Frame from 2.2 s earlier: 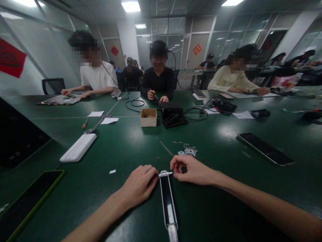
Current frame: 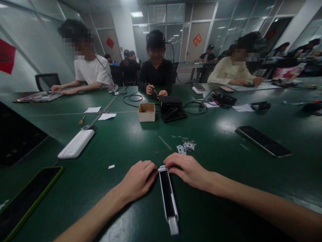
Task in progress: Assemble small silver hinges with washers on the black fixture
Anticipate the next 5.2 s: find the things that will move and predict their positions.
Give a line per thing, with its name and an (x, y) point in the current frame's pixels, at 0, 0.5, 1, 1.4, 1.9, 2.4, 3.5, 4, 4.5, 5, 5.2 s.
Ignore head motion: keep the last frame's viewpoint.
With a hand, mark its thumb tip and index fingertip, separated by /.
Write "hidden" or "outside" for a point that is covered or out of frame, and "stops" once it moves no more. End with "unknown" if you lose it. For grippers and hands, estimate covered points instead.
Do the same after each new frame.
black bar fixture with silver frame and hinge shaft: (168, 196) (167, 195) (168, 193) (167, 194) (166, 186) (167, 188) (166, 191) (166, 188) (167, 191) stops
small silver hinge bracket: (189, 146) (189, 146) (189, 146) (189, 146) (187, 139) (198, 134) hidden hidden hidden (200, 136) (200, 136)
small metal washer: hidden hidden hidden hidden hidden hidden hidden hidden (192, 142) (176, 160) (174, 167)
right hand: (169, 169)/(166, 170) (184, 142)/(180, 141) (191, 141)/(190, 142) (192, 140)/(191, 141) (191, 142)/(191, 143) (200, 137)/(199, 136) (191, 144)/(192, 144) (195, 143)/(194, 143) (195, 143)/(194, 145) (180, 162)/(179, 162) (177, 169)/(176, 169)

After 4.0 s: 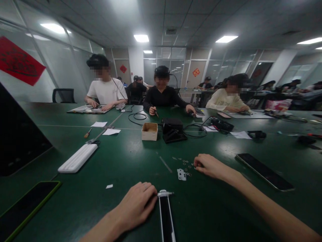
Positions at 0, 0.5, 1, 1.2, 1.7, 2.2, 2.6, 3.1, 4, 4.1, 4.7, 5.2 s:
black bar fixture with silver frame and hinge shaft: (166, 218) (167, 222) (168, 222) (167, 222) (168, 224) stops
small metal washer: hidden (194, 166) (178, 185) (175, 193) (173, 193) (172, 194) (170, 194) (170, 194) hidden hidden hidden hidden
right hand: (197, 168)/(196, 168) (197, 168)/(196, 170) (182, 187)/(181, 188) (179, 196)/(178, 195) (177, 197)/(173, 193) (174, 198)/(172, 195) (172, 199)/(169, 192) (171, 198)/(170, 195) (198, 166)/(198, 168) (199, 166)/(199, 169) (198, 170)/(201, 173) (194, 169)/(195, 170)

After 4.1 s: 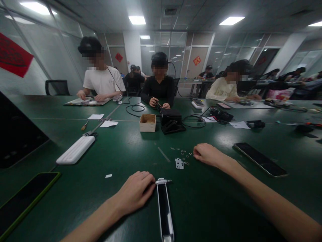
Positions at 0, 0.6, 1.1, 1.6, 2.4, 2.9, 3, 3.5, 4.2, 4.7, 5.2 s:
small metal washer: hidden hidden (190, 156) (171, 181) (170, 178) (168, 181) (168, 182) (168, 182) hidden hidden hidden
right hand: (196, 155)/(196, 158) (194, 159)/(198, 162) (191, 158)/(192, 159) (173, 185)/(170, 181) (172, 180)/(169, 179) (170, 186)/(166, 182) (170, 186)/(166, 182) (168, 185)/(166, 182) (177, 162)/(176, 163) (193, 154)/(192, 155) (191, 154)/(190, 155)

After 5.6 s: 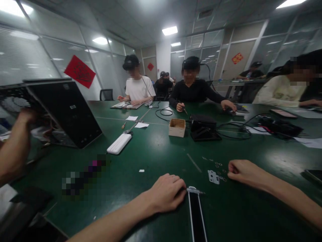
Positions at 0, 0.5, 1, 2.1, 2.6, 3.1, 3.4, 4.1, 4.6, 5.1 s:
small metal washer: (228, 173) (209, 189) (204, 191) (201, 189) hidden hidden hidden hidden hidden hidden
small metal washer: hidden hidden hidden hidden hidden hidden (195, 179) (184, 186) stops
left hand: (183, 192)/(184, 191) (184, 190)/(184, 191) (185, 189)/(185, 191) (184, 188)/(186, 191) (184, 187)/(185, 190) (183, 190)/(186, 187) (189, 187)/(191, 182) (183, 189)/(184, 187) (178, 188)/(180, 188) (180, 189)/(183, 188)
right hand: (228, 172)/(231, 175) (213, 191)/(212, 192) (206, 195)/(203, 191) (201, 191)/(200, 189) (217, 170)/(214, 170) (223, 166)/(221, 168) (198, 180)/(195, 177) (206, 190)/(204, 190) (205, 192)/(202, 193) (204, 192)/(202, 193)

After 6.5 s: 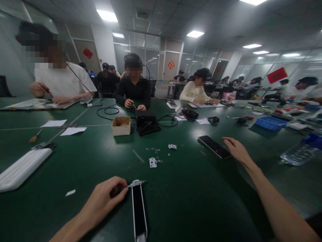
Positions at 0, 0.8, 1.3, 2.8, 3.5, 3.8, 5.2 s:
black bar fixture with silver frame and hinge shaft: (139, 209) (139, 209) (139, 208) (140, 206) (140, 208) (141, 208) (150, 218)
right hand: (224, 142)/(220, 141) (223, 149)/(220, 145) (224, 148)/(220, 145) (184, 161)/(180, 159) (146, 185)/(144, 184) (146, 185)/(146, 185) (150, 203)/(149, 205)

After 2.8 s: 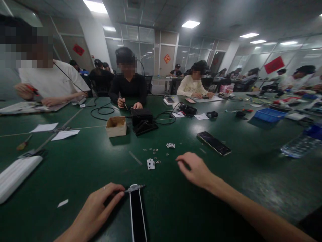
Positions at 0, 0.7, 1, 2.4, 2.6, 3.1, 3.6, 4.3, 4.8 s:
black bar fixture with silver frame and hinge shaft: (137, 214) (138, 215) (139, 216) (149, 225) (139, 217) (141, 217) (140, 216) (140, 221) (141, 218)
small metal washer: hidden hidden hidden hidden hidden hidden hidden (159, 151) (145, 176)
right hand: (182, 161)/(178, 158) (143, 190)/(142, 189) (144, 190)/(143, 189) (148, 209)/(148, 211) (146, 200)/(145, 201) (146, 193)/(146, 195) (155, 159)/(154, 158) (159, 152)/(159, 153) (147, 180)/(145, 183)

